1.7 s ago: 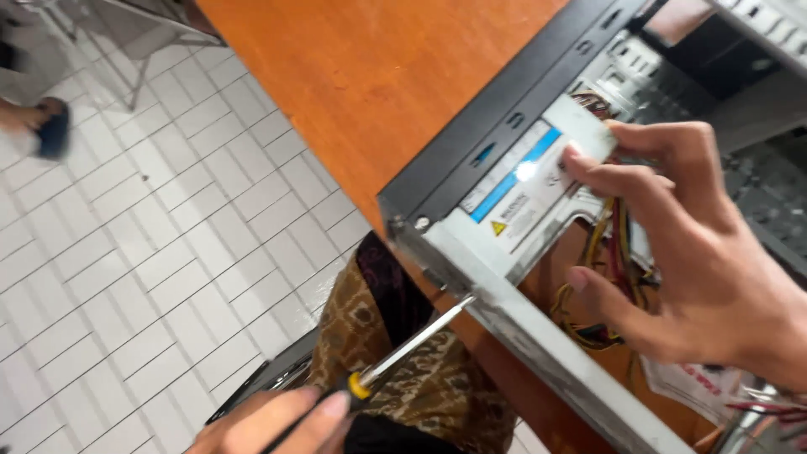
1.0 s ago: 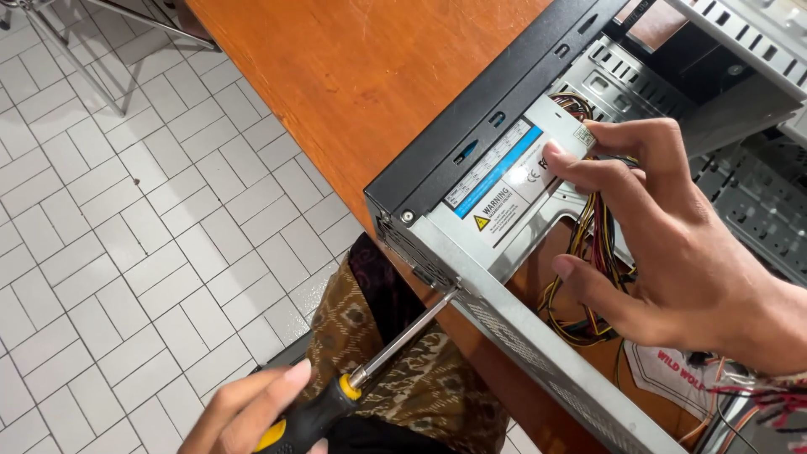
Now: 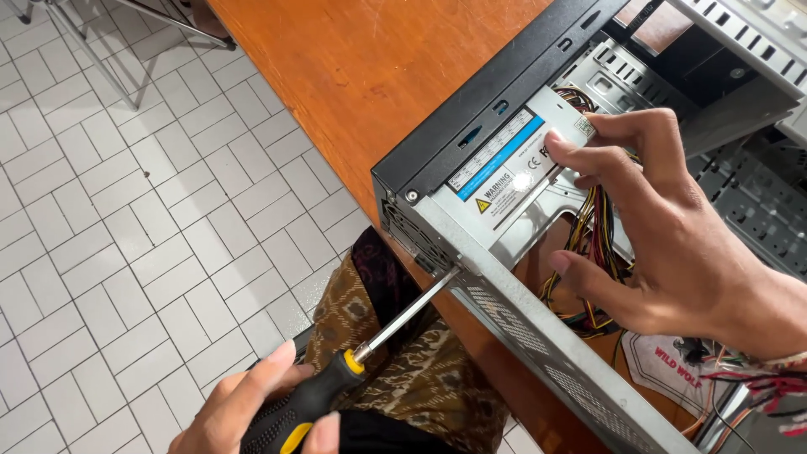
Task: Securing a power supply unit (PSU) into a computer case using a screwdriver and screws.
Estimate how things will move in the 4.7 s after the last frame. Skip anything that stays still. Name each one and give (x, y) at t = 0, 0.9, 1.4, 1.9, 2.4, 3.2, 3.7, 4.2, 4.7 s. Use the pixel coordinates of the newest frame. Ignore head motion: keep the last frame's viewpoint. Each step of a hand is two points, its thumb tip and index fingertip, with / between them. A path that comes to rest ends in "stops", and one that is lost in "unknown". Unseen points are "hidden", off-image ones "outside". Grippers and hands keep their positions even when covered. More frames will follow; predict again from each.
small silver screw: (459, 269) (463, 271) (464, 278) (460, 276) (462, 275) (459, 272) (446, 266) (458, 274) (457, 285)
left hand: (329, 398)/(286, 340) (360, 424)/(352, 414) (340, 414)/(315, 368) (359, 406)/(321, 376) (364, 393)/(323, 395) (318, 428)/(333, 363) (330, 396)/(337, 372) (309, 434)/(311, 362) (303, 441)/(313, 388)
right hand: (554, 251)/(550, 147) (564, 266)/(557, 145) (563, 266)/(554, 149) (556, 274)/(556, 149) (562, 268)/(557, 149) (548, 285)/(559, 144) stops

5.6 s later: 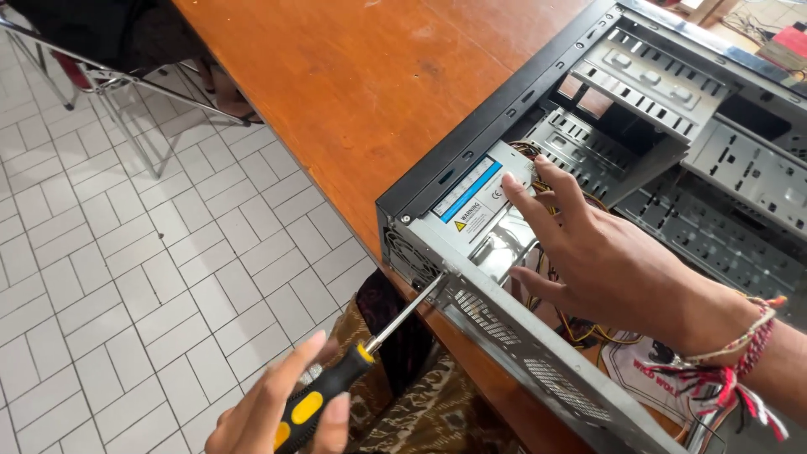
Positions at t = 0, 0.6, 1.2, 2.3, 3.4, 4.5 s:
left hand: (337, 387)/(323, 337) (349, 401)/(339, 360) (357, 391)/(325, 385) (353, 419)/(363, 385) (349, 394)/(350, 405) (343, 385)/(363, 392)
right hand: (516, 281)/(507, 182) (511, 272)/(505, 181) (516, 275)/(509, 183) (554, 267)/(535, 163) (537, 269)/(521, 178) (542, 269)/(523, 178)

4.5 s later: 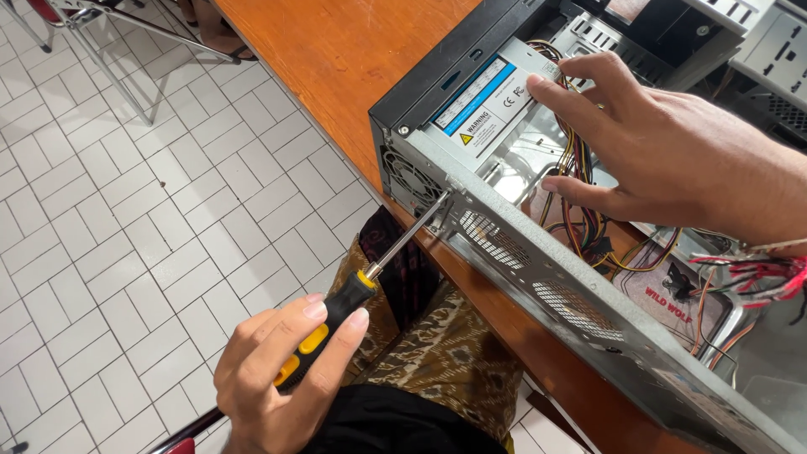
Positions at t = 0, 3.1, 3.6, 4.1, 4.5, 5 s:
black and yellow screwdriver: (364, 280) (359, 274) (365, 279) (373, 288) (380, 307) (331, 300)
left hand: (336, 308)/(356, 313) (357, 293)/(372, 270) (364, 298)/(378, 275) (373, 305)/(386, 285) (380, 328)/(390, 298) (337, 322)/(346, 289)

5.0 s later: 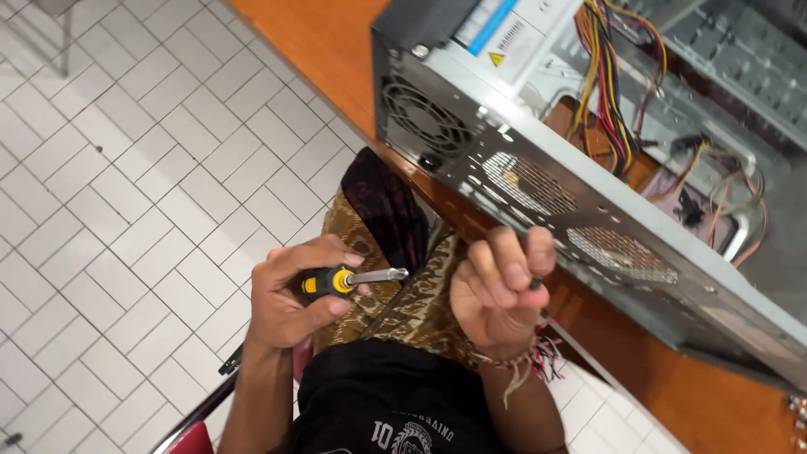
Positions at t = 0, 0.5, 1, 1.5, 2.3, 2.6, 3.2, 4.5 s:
black and yellow screwdriver: (343, 280) (355, 286) (348, 273) (326, 256) (309, 219) (311, 214) (312, 209) (312, 205)
small black screw: (536, 284) (471, 230) (451, 221) (402, 202) (368, 136) stops
left hand: (354, 304)/(358, 265) (353, 300)/(361, 271) (349, 290)/(352, 261) (326, 279)/(328, 250) (318, 237)/(295, 216) (319, 233)/(294, 213) (313, 224)/(295, 205) (311, 233)/(283, 209)
right hand: (543, 301)/(543, 269) (478, 239)/(482, 221) (456, 225)/(460, 211) (407, 203)/(403, 193) (372, 146)/(360, 135) (375, 143)/(360, 133) (380, 142)/(362, 133) (356, 156)/(344, 153)

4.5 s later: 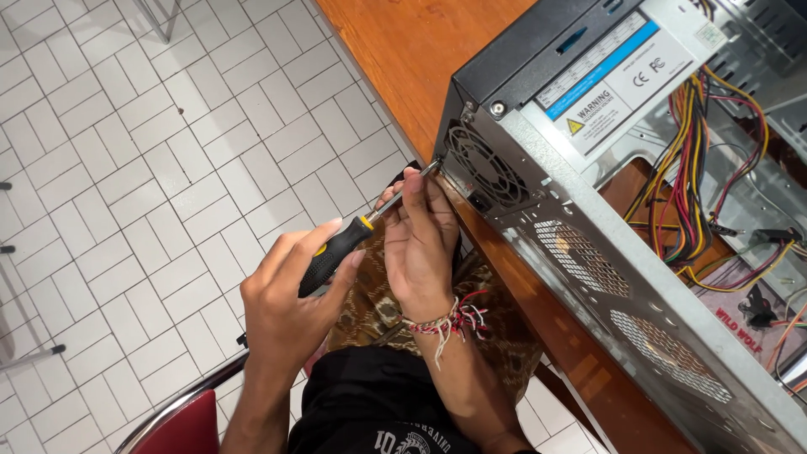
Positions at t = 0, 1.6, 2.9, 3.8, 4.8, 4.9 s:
left hand: (358, 251)/(338, 223) (362, 248)/(369, 233) (352, 238)/(362, 217) (372, 232)/(354, 219) (369, 234)/(355, 216) (360, 231)/(356, 215)
right hand: (417, 182)/(406, 176) (769, 175)/(768, 116) (622, 170)/(680, 20) (632, 125)/(691, 8) (630, 118)/(685, 5) (627, 120)/(680, 11)

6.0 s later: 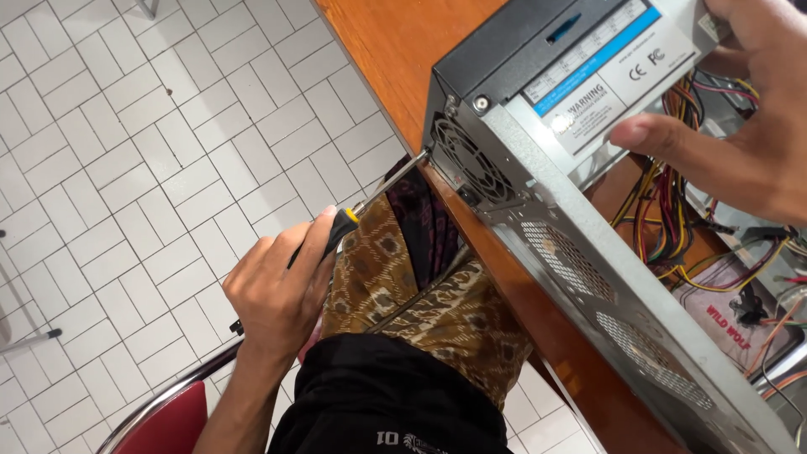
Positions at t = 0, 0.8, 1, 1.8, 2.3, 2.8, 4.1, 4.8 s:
left hand: (339, 235)/(330, 212) (335, 252)/(329, 228) (320, 228)/(325, 214) (346, 238)/(325, 223) (334, 248)/(328, 222) (330, 233)/(335, 222) (334, 231)/(341, 231) (355, 243)/(332, 221)
right hand: (615, 120)/outside (614, 119)/outside (610, 119)/outside (627, 108)/outside (630, 119)/outside (633, 119)/outside (630, 118)/outside (632, 123)/(687, 2)

